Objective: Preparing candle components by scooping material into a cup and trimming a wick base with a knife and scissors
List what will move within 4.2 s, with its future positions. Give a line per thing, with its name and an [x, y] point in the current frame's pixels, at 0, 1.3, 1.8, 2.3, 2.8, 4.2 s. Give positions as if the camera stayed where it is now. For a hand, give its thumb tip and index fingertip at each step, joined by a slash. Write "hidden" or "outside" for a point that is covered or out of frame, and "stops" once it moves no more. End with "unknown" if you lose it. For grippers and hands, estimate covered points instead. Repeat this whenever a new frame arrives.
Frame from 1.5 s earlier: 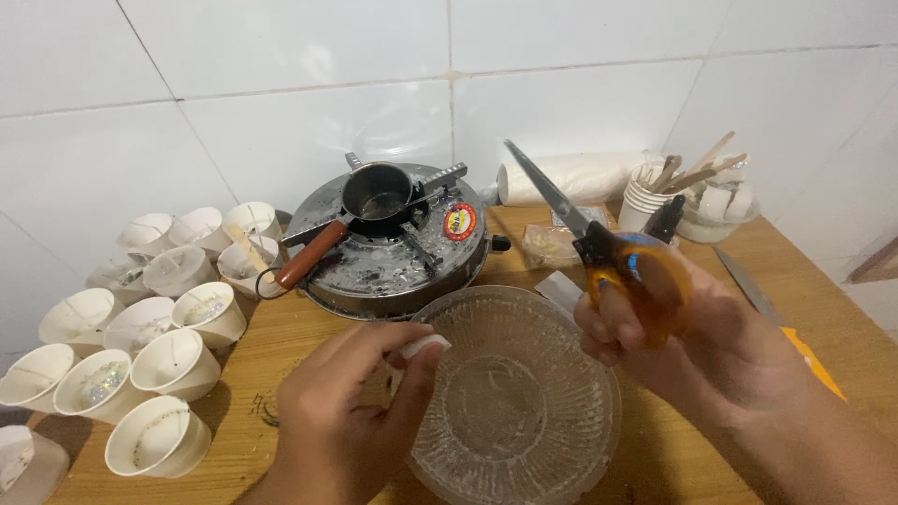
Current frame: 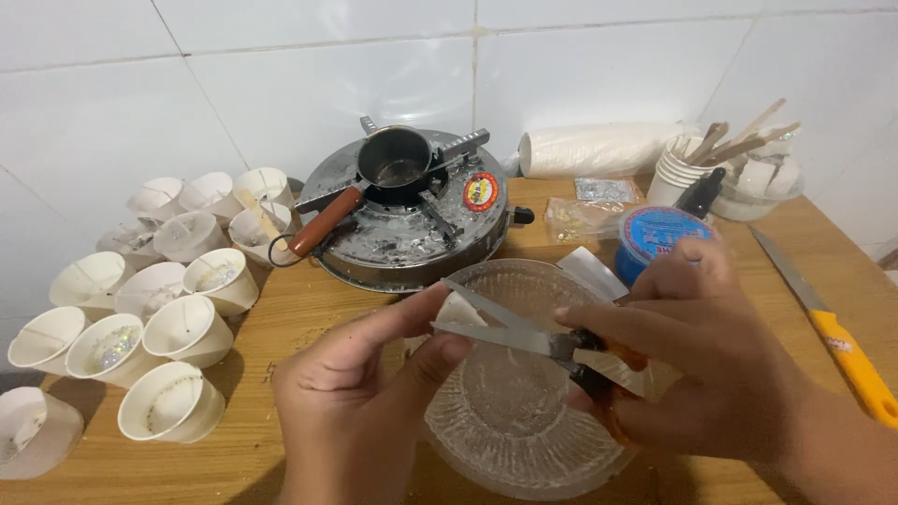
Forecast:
orange-handled scissors: [572, 351] [588, 357] [596, 356] stops
small white wax piece: [457, 313] [470, 336] [474, 344] [478, 347] stops
left hand: [465, 344]/[435, 294] [487, 367]/[460, 343] [490, 380]/[457, 332] [497, 387]/[462, 339] [500, 388]/[469, 341] [499, 381]/[466, 333]
right hand: [575, 389]/[561, 316] [609, 383]/[556, 323] [604, 374]/[563, 322] [629, 375]/[570, 329] [616, 369]/[570, 336] [619, 377]/[566, 336]

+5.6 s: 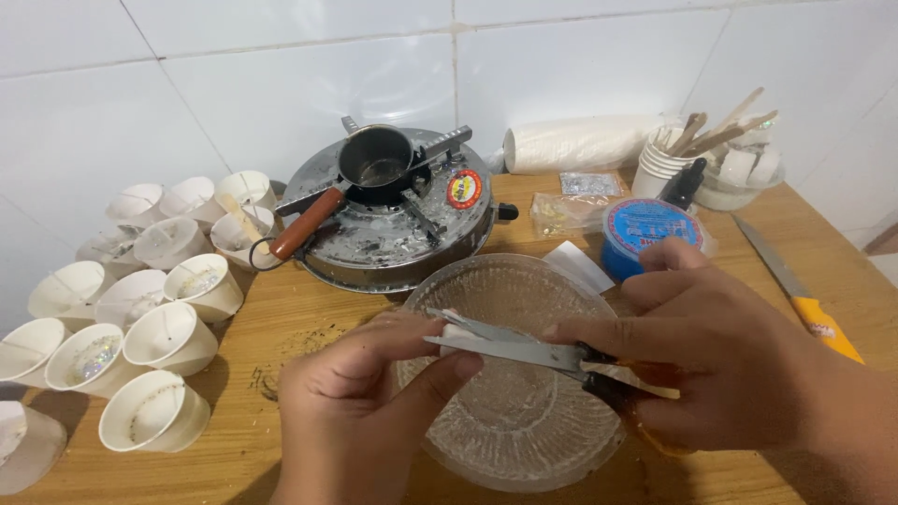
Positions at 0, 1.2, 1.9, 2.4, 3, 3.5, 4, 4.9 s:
orange-handled scissors: [581, 361] [594, 355] [583, 361] [588, 356] [585, 364] [587, 361] [591, 359] [603, 356]
left hand: [471, 365]/[445, 339] [473, 363]/[452, 346] [474, 365]/[456, 345] [474, 363]/[456, 355] [466, 363]/[447, 338] [467, 362]/[446, 343] [470, 361]/[449, 349] [470, 364]/[455, 349]
right hand: [589, 380]/[546, 331] [618, 366]/[567, 330] [599, 381]/[549, 337] [607, 369]/[563, 338] [600, 389]/[548, 341] [600, 375]/[551, 345] [628, 363]/[561, 341] [628, 363]/[572, 331]

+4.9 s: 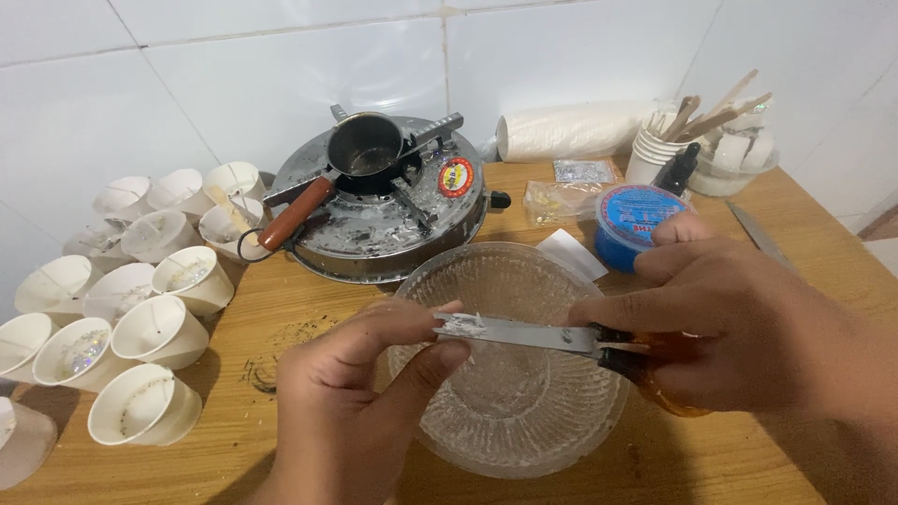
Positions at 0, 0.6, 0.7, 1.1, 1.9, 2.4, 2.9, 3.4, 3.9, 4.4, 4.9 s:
orange-handled scissors: [595, 342] [577, 343] [574, 338] [574, 342] [576, 330] [571, 343] [575, 330] [569, 349] [569, 338] [573, 329] [567, 342]
left hand: [460, 352]/[445, 337] [424, 332]/[445, 308] [422, 330]/[448, 306] [444, 338]/[463, 315] [433, 334]/[462, 301] [433, 334]/[452, 307] stops
right hand: [620, 349]/[564, 318] [592, 361]/[543, 305] [598, 357]/[544, 300] [597, 364]/[543, 300] [605, 345]/[555, 304] [600, 371]/[539, 306] [604, 344]/[556, 301] [609, 383]/[542, 312] [589, 354]/[552, 301] [601, 342]/[559, 300] [589, 365]/[550, 307]

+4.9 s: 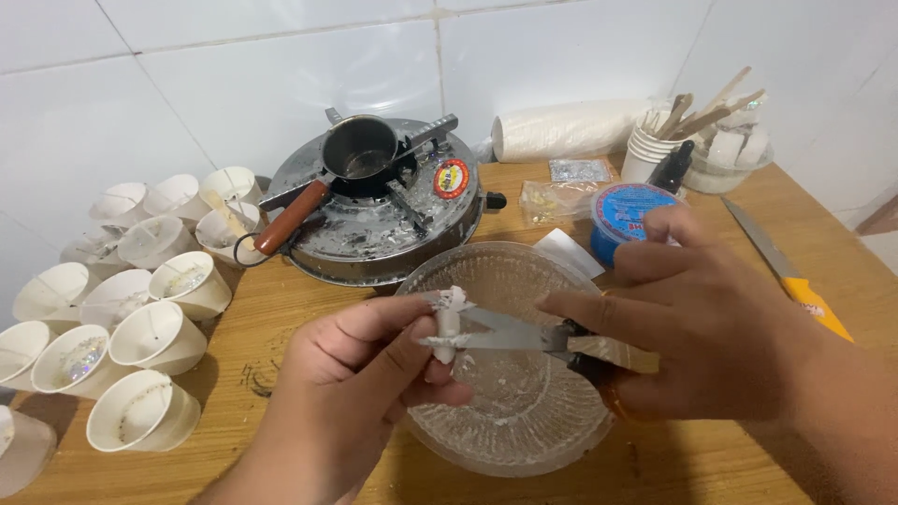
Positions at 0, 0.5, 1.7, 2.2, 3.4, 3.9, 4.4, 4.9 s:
right hand: [586, 363]/[546, 306] [600, 346]/[556, 300] [592, 342]/[554, 301] [584, 370]/[547, 310] [583, 376]/[546, 318] [604, 345]/[553, 311] [606, 340]/[551, 313] [593, 348]/[550, 317]

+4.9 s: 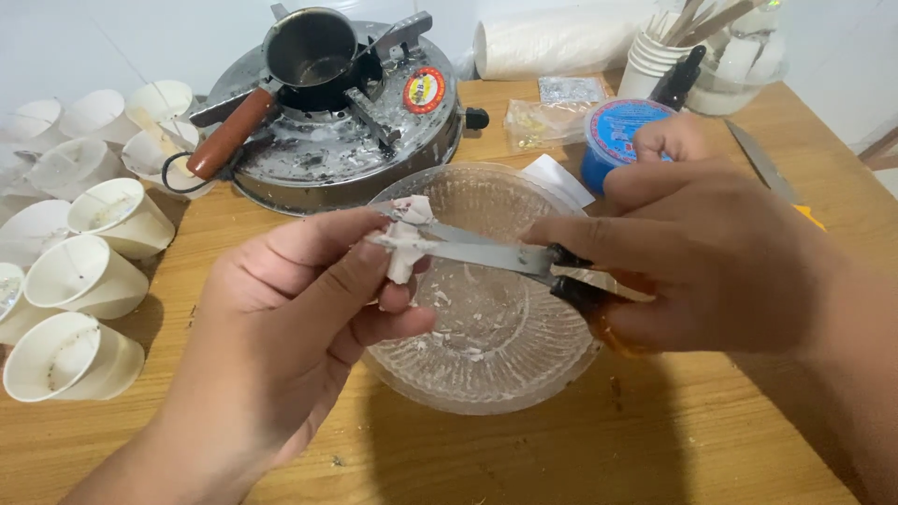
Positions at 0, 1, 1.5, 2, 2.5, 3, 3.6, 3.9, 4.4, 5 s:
left hand: [376, 259]/[396, 226] [380, 259]/[403, 240] [382, 257]/[408, 235] [381, 259]/[405, 236] [381, 267]/[399, 232] [381, 267]/[399, 239] [384, 268]/[404, 239] [385, 263]/[414, 242] [384, 266]/[409, 241] [385, 265]/[412, 234]
right hand: [577, 278]/[530, 244] [591, 285]/[533, 244] [604, 268]/[539, 242] [596, 275]/[538, 245] [585, 287]/[531, 252] [581, 306]/[527, 253] [575, 306]/[527, 252] [601, 263]/[537, 249] [583, 278]/[530, 245] [579, 275]/[527, 244]

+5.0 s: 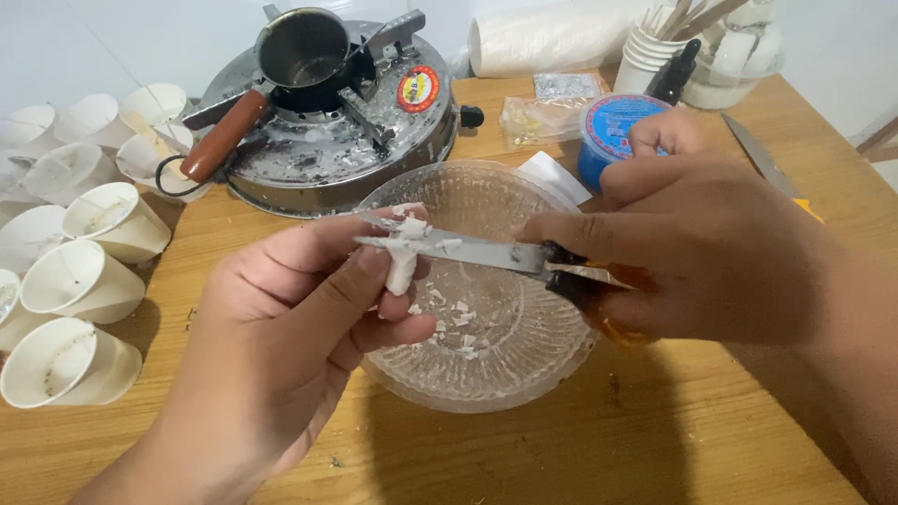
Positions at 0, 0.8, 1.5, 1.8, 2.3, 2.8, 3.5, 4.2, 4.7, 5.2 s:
orange-handled scissors: [543, 260] [541, 269] [541, 277] [543, 262] [544, 272] [619, 235] [629, 281] [580, 276] [608, 260] [572, 282]
small white wax piece: [401, 267] [402, 270] [404, 271] [403, 270] [408, 274] [405, 267] [405, 278] [417, 319] hidden hidden
left hand: [379, 265]/[406, 234] [381, 267]/[406, 237] [385, 274]/[408, 239] [384, 265]/[413, 239] [390, 271]/[415, 238] [390, 257]/[408, 221] [413, 281]/[427, 232] [446, 293]/[499, 250] [385, 303]/[431, 229] [460, 295]/[515, 270]
right hand: [574, 273]/[522, 242] [560, 292]/[514, 240] [562, 309]/[513, 245] [571, 280]/[522, 240] [564, 295]/[518, 245] [628, 277]/[574, 228] [663, 348]/[586, 315] [622, 322]/[573, 240] [666, 304]/[575, 235] [619, 315]/[595, 276]

